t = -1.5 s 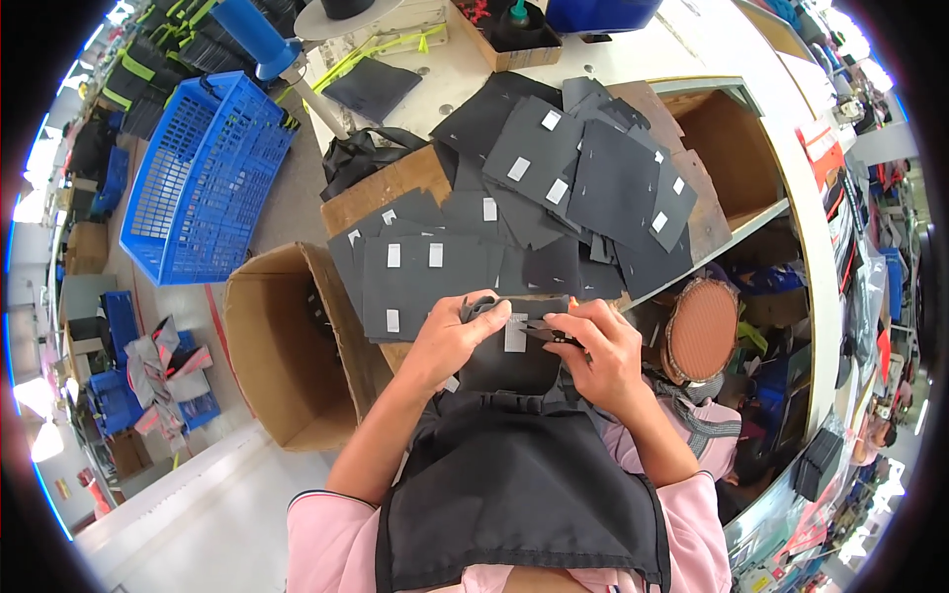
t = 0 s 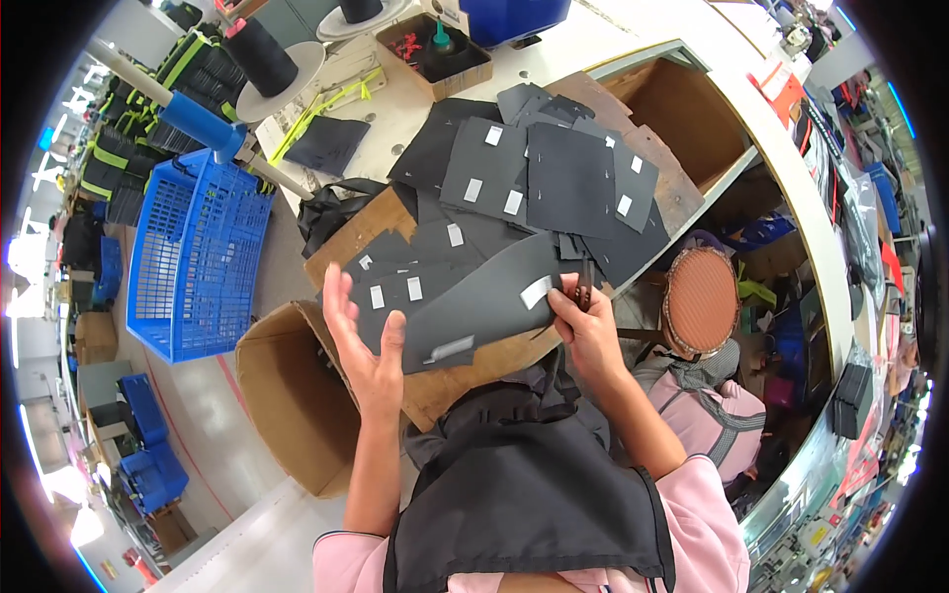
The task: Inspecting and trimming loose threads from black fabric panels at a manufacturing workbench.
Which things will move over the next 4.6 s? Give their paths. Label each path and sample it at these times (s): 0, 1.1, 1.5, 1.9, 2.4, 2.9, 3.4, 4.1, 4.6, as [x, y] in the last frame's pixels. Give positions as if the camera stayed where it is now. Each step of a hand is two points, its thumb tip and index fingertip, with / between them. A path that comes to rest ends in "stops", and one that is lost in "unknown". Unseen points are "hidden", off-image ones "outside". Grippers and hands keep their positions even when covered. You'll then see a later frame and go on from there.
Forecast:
thread snips with orange cord: [584, 285] [510, 331] [514, 341] [526, 353] [515, 348] [525, 355] [572, 361] [553, 319] [526, 346]
black fabric panel with white tabs: [482, 304] [468, 360] [472, 359] [485, 353] [489, 351] [494, 360] [491, 357] [478, 375] [475, 378]
left hand: [392, 312]/[341, 273] [468, 314]/[478, 330] [468, 317]/[473, 335] [478, 328]/[471, 341] [482, 327]/[472, 344] [488, 338]/[473, 355] [484, 342]/[480, 349] [492, 332]/[490, 335] [488, 331]/[487, 344]
right hand: [552, 293]/[546, 289] [518, 342]/[517, 321] [521, 350]/[522, 326] [533, 360]/[527, 341] [529, 359]/[524, 337] [541, 364]/[536, 342] [559, 379]/[550, 351] [539, 333]/[551, 307] [533, 357]/[534, 335]

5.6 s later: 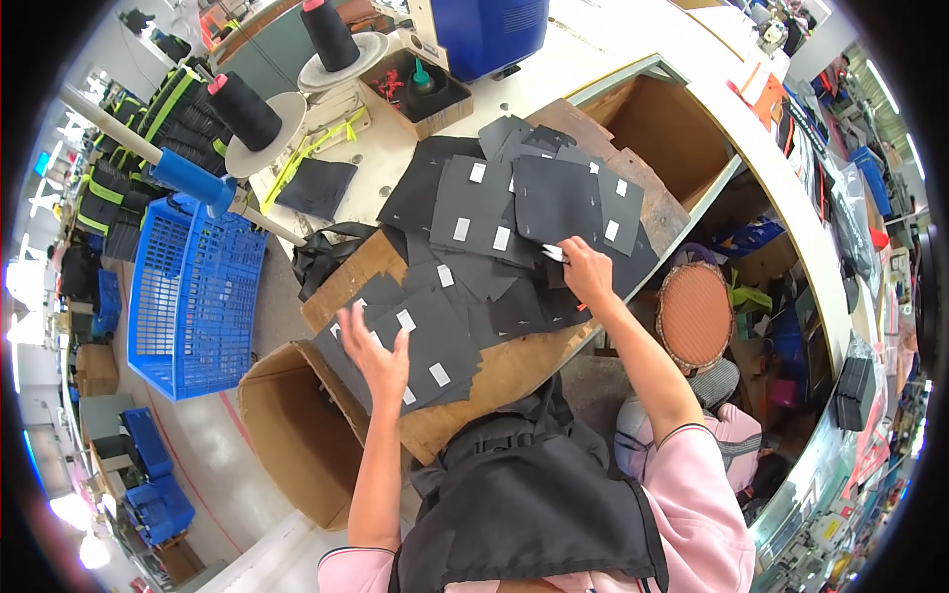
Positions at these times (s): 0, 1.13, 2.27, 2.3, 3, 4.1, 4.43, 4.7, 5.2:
thread snips with orange cord: [558, 255] [560, 370] [531, 394] [536, 392] [542, 385] [557, 368] [534, 385] [557, 389] [568, 362]
black fabric panel with white tabs: [558, 200] [479, 387] [483, 404] [482, 403] [481, 403] [511, 394] [510, 402] [510, 403] [454, 342]
left hand: [404, 333]/[355, 305] [498, 383]/[489, 368] [505, 406]/[494, 387] [506, 406]/[495, 386] [500, 404]/[495, 389] [497, 375]/[499, 375] [500, 378]/[497, 391] [498, 376]/[497, 389] [427, 333]/[436, 322]
right hand: [567, 258]/[564, 251] [549, 376]/[555, 352] [544, 391]/[534, 379] [543, 393]/[533, 380] [542, 395]/[538, 375] [543, 383]/[553, 349] [545, 395]/[541, 372] [551, 396]/[548, 377] [561, 382]/[563, 341]

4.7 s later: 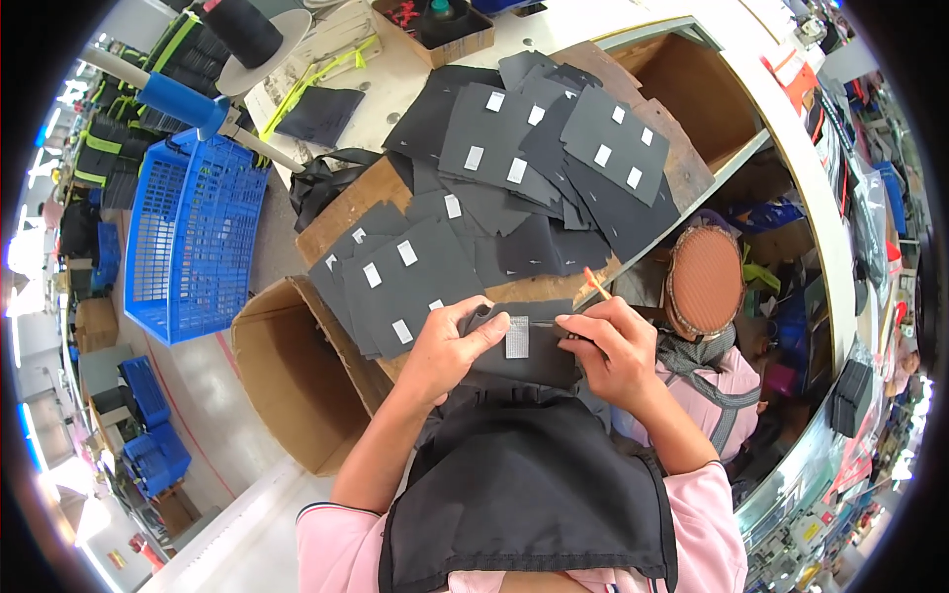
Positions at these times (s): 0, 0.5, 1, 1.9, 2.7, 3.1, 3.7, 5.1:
thread snips with orange cord: [572, 337] [585, 308] [570, 262] [541, 310] [543, 318] [591, 287] [551, 276] [617, 211]
black fabric panel with white tabs: [522, 347] [462, 272] [467, 277] [514, 354] [516, 356] [506, 349] [467, 359] [402, 290]
left hand: [508, 315]/[506, 330] [432, 260]/[442, 250] [389, 292]/[413, 269] [492, 300]/[493, 305] [497, 302]/[497, 311] [501, 304]/[507, 296] [497, 293]/[491, 284] [380, 284]/[324, 255]
right hand: [565, 344]/[565, 321] [576, 329]/[581, 285] [530, 275]/[529, 268] [548, 322]/[549, 292] [560, 331]/[557, 306] [582, 308]/[578, 270] [531, 278]/[529, 268] [609, 218]/[625, 198]

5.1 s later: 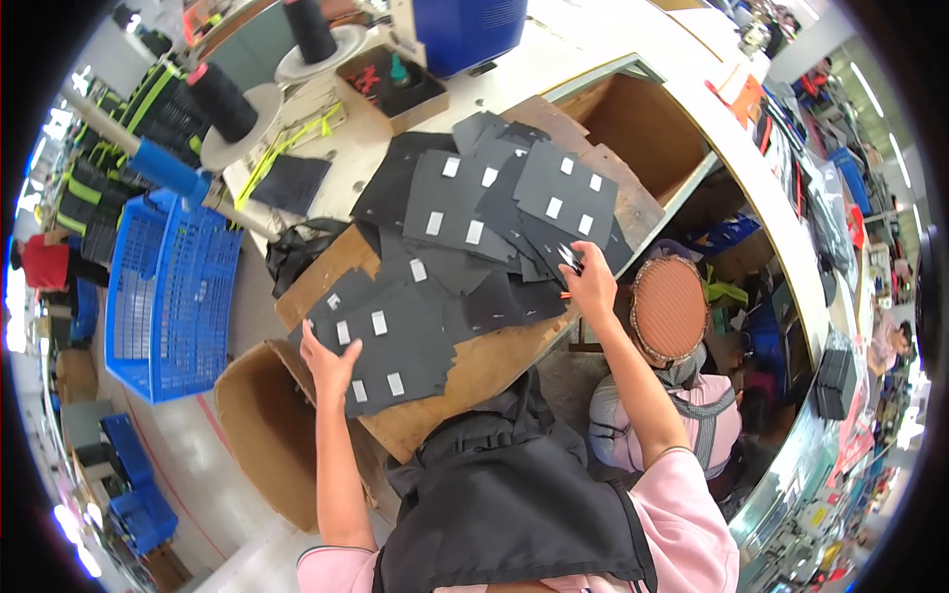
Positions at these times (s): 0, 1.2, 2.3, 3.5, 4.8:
thread snips with orange cord: [572, 261] [517, 326] [500, 366] [503, 368] [521, 379]
black fabric panel with white tabs: [566, 194] [452, 384] [454, 420] [454, 421] [446, 434]
left hand: [357, 347]/[304, 321] [447, 333]/[455, 333] [455, 355]/[463, 372] [463, 356]/[468, 375] [478, 374]/[479, 391]
right hand: [565, 269]/[578, 247] [497, 325]/[487, 296] [481, 370]/[477, 345] [511, 380]/[509, 354] [535, 388]/[526, 367]

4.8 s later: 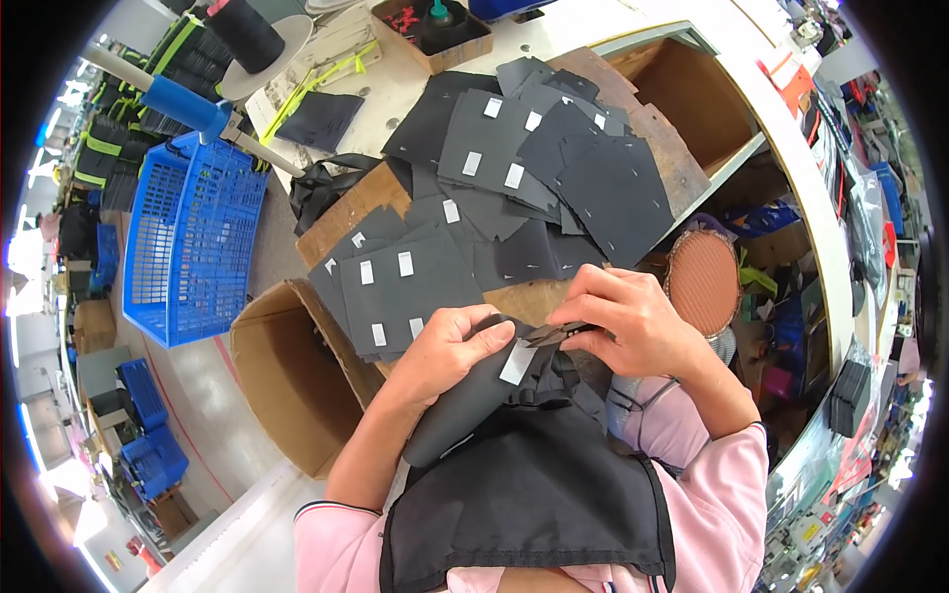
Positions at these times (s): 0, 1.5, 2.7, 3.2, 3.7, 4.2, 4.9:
thread snips with orange cord: [558, 334] [557, 345] [540, 346] [573, 328] [558, 291] [501, 319] [507, 334]
black fabric panel with white tabs: [472, 388] [468, 401] [466, 390] [465, 379] [462, 358] [452, 365] [452, 371]
left hand: [510, 324]/[509, 342] [522, 349]/[517, 359] [509, 330]/[509, 344] [501, 322]/[495, 336] [460, 317]/[468, 306] [456, 301]/[468, 313] [472, 318]/[475, 331]
right hand: [571, 346]/[565, 321] [571, 359]/[558, 333] [556, 358]/[547, 335] [563, 343]/[570, 313] [534, 317]/[540, 295] [514, 325]/[512, 297] [530, 342]/[510, 318]

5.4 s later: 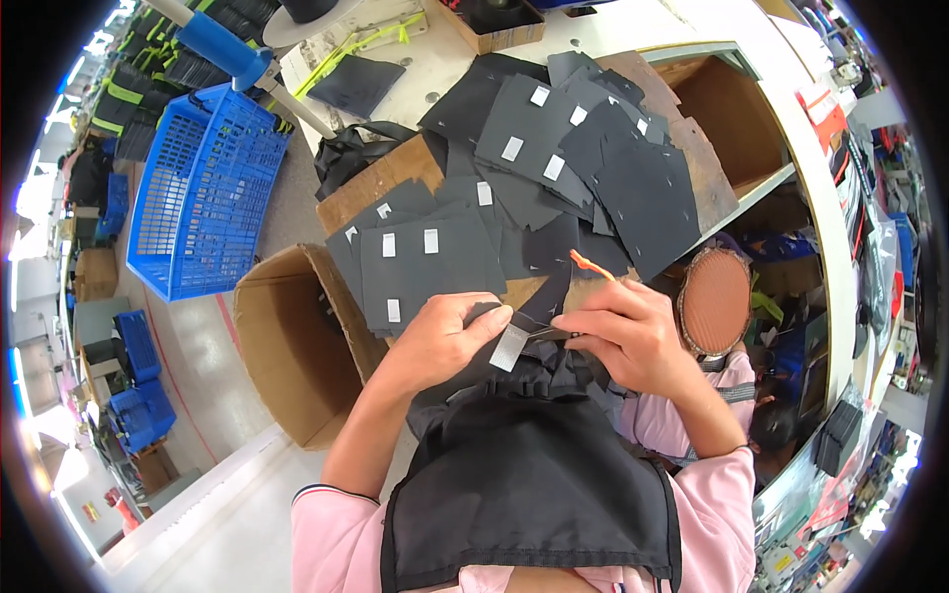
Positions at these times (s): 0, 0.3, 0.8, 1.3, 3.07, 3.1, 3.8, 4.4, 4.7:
thread snips with orange cord: [555, 334] [606, 294] [608, 259] [596, 283] [572, 290] [581, 304] [454, 376] [434, 371] [419, 331]
black fabric panel with white tabs: [477, 359] [469, 342] [492, 271] [513, 334] [507, 338] [505, 338] [392, 381] [370, 366] [351, 313]
left hand: [506, 308]/[498, 324] [485, 289]/[482, 304] [387, 303]/[431, 266] [525, 295]/[527, 270] [512, 284]/[512, 294] [506, 278]/[508, 291] [403, 319]/[417, 330] [403, 312]/[407, 325] [392, 263]/[394, 280]
right hand: [576, 348]/[568, 322] [593, 301]/[603, 275] [581, 263]/[574, 250] [557, 295]/[544, 277] [556, 303]/[570, 280] [560, 307]/[576, 282] [449, 380]/[461, 367] [432, 377]/[443, 368] [416, 331]/[428, 320]

